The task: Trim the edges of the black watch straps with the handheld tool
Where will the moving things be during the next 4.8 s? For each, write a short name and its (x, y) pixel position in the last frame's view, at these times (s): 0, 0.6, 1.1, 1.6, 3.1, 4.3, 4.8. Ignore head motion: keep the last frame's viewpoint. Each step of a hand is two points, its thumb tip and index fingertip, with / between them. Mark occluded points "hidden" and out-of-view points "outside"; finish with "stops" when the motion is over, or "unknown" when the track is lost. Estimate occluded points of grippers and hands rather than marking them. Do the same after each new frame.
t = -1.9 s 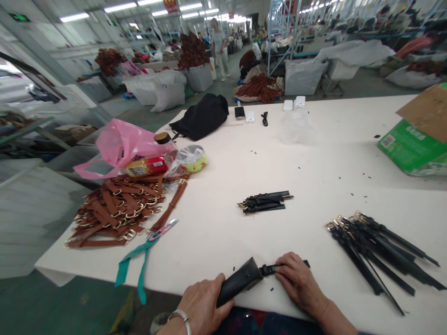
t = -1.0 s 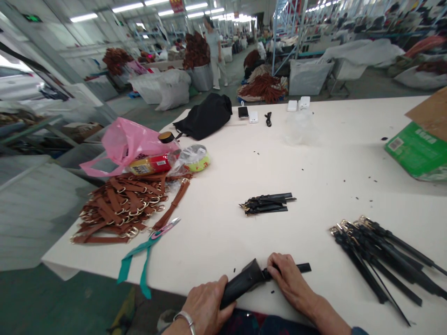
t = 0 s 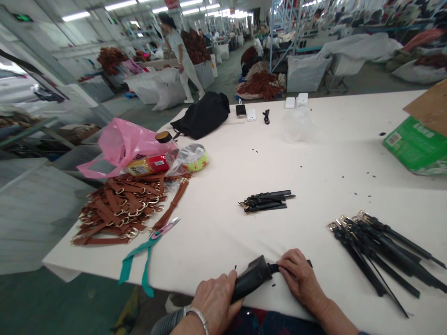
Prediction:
black handheld trimmer: (249, 279) (257, 276) (249, 276) (260, 279) (268, 270) (253, 262) (257, 258)
left hand: (238, 299)/(236, 283) (245, 296)/(242, 283) (239, 295)/(235, 278) (249, 300)/(247, 280) (258, 288)/(254, 273) (244, 278)/(237, 271) (250, 274)/(242, 268)
right hand: (282, 269)/(277, 268) (282, 269)/(276, 267) (282, 269)/(276, 266) (287, 270)/(279, 264) (289, 268)/(283, 254) (290, 268)/(281, 259) (287, 274)/(281, 261)

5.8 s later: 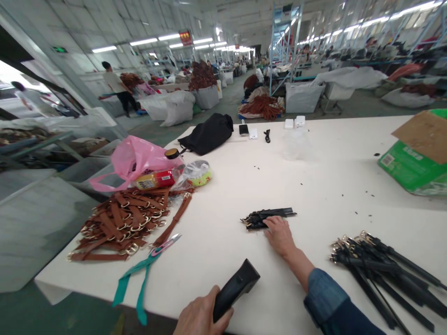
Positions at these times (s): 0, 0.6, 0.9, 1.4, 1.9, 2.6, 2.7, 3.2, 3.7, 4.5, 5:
black handheld trimmer: (235, 288) (235, 287) (249, 293) (248, 290) (243, 292) (249, 289) (254, 288) (248, 284) (254, 295) (259, 302) (268, 301)
black buckled strap: (269, 223) (287, 283) (295, 284) (295, 284) (297, 285) (297, 285) (297, 285) (297, 288) (298, 287) (300, 288) (303, 287)
left hand: (225, 310)/(219, 292) (227, 307)/(220, 291) (239, 314)/(235, 295) (240, 308)/(235, 296) (234, 313)/(228, 298) (241, 308)/(235, 297) (245, 308)/(240, 297) (240, 302)/(233, 291) (246, 317)/(239, 299) (248, 323)/(244, 304) (255, 320)/(252, 301)
right hand: (266, 228)/(262, 222) (290, 290)/(279, 272) (290, 291)/(282, 275) (290, 289)/(281, 277) (283, 288)/(278, 283) (276, 288)/(274, 280) (280, 289)/(276, 279) (276, 288)/(277, 289) (270, 297)/(275, 281) (292, 301)/(284, 286) (292, 299)/(284, 283)

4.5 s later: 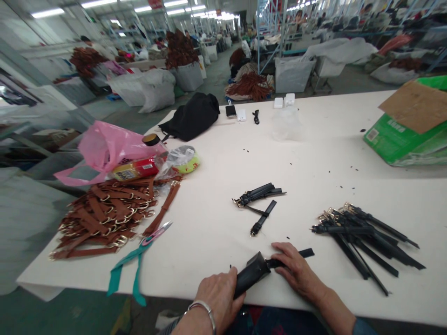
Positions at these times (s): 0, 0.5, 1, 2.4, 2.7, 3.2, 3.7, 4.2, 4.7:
black handheld trimmer: (250, 274) (258, 272) (256, 274) (258, 272) (253, 277) (272, 269) (273, 262) (278, 261) (279, 260)
black buckled strap: (288, 258) (291, 257) (291, 257) (289, 256) (287, 257) (293, 256) (294, 254) stops
left hand: (240, 294)/(237, 278) (246, 290)/(244, 275) (248, 293)/(243, 279) (248, 292)/(244, 276) (243, 297)/(239, 278) (259, 289)/(255, 274) (263, 280)/(256, 268) (268, 275)/(262, 265) (270, 277)/(262, 265)
right hand: (281, 269)/(273, 258) (281, 268)/(274, 255) (288, 267)/(280, 254) (291, 261)/(283, 253) stops

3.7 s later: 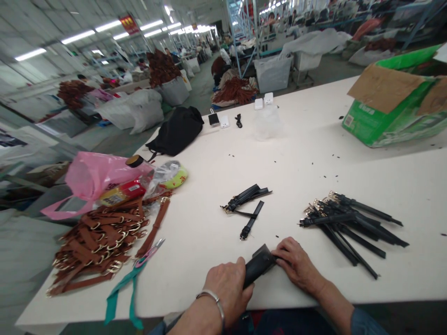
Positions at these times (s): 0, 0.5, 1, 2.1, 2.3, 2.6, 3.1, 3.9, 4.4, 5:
black handheld trimmer: (257, 265) (262, 263) (263, 262) (251, 273) (239, 277) (252, 269) (238, 269) (239, 281) (256, 277) (253, 284)
black buckled strap: (280, 252) (281, 251) (282, 250) (276, 257) (275, 259) (275, 258) (274, 258) (279, 265) (285, 263) (284, 265)
left hand: (247, 285)/(241, 274) (252, 280)/(246, 270) (253, 281)/(247, 269) (243, 290)/(237, 279) (228, 292)/(223, 283) (243, 284)/(237, 275) (231, 286)/(224, 280) (229, 301)/(224, 292) (246, 299)/(240, 290) (244, 306)/(238, 295)
right hand: (279, 260)/(270, 255) (280, 260)/(271, 254) (280, 259)/(271, 254) (279, 259)/(270, 254) (280, 259)/(271, 254) (280, 259)/(271, 253) (279, 259)/(270, 253) (280, 267)/(278, 270) (284, 274)/(280, 275) (283, 275)/(282, 274)

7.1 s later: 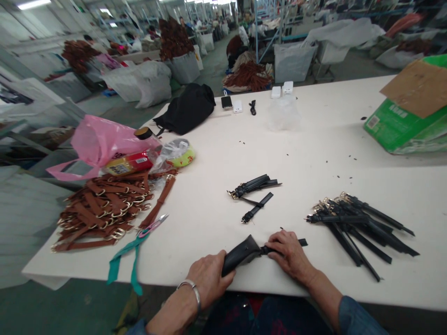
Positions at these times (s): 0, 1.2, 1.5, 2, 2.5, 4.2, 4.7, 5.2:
black handheld trimmer: (240, 255) (248, 254) (249, 260) (250, 263) (243, 267) hidden hidden hidden
black buckled strap: (283, 247) (284, 245) (283, 245) (285, 246) (281, 247) (371, 211) (352, 199) (352, 199)
black buckled strap: (257, 208) (257, 208) (257, 208) (257, 208) (257, 208) (257, 208) (255, 208) (267, 240)
left hand: (232, 272)/(226, 266) (238, 269)/(231, 263) (238, 277)/(234, 268) (237, 282)/(235, 269) (234, 284)/(232, 272) unknown
right hand: (270, 255)/(265, 247) (272, 246)/(264, 245) (273, 252)/(264, 247) (272, 249)/(264, 246) (272, 250)/(264, 246) (343, 210)/(345, 200) (253, 214)/(250, 216) (255, 250)/(250, 243)

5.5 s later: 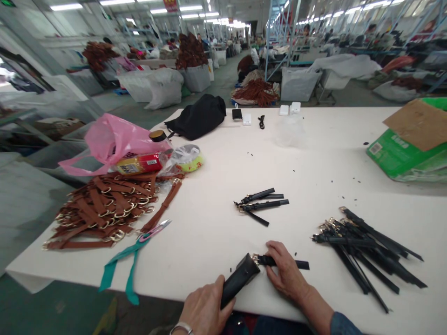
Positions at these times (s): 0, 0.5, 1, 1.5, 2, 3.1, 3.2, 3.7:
black handheld trimmer: (239, 280) (244, 268) (241, 266) (243, 265) (242, 266) (252, 266) (257, 265) (257, 264)
black buckled strap: (281, 262) (283, 262) (284, 264) (284, 265) (285, 265) (287, 264) stops
left hand: (229, 299)/(225, 285) (235, 287)/(230, 279) (232, 283)/(227, 279) (234, 283)/(228, 277) (234, 282)/(228, 276) (244, 281)/(238, 274) stops
right hand: (271, 268)/(264, 258) (273, 268)/(266, 257) (278, 270)/(268, 259) (272, 267)/(270, 268) (274, 265)/(272, 263) (280, 269)/(276, 263) (281, 269)/(277, 263) (281, 269)/(277, 259)

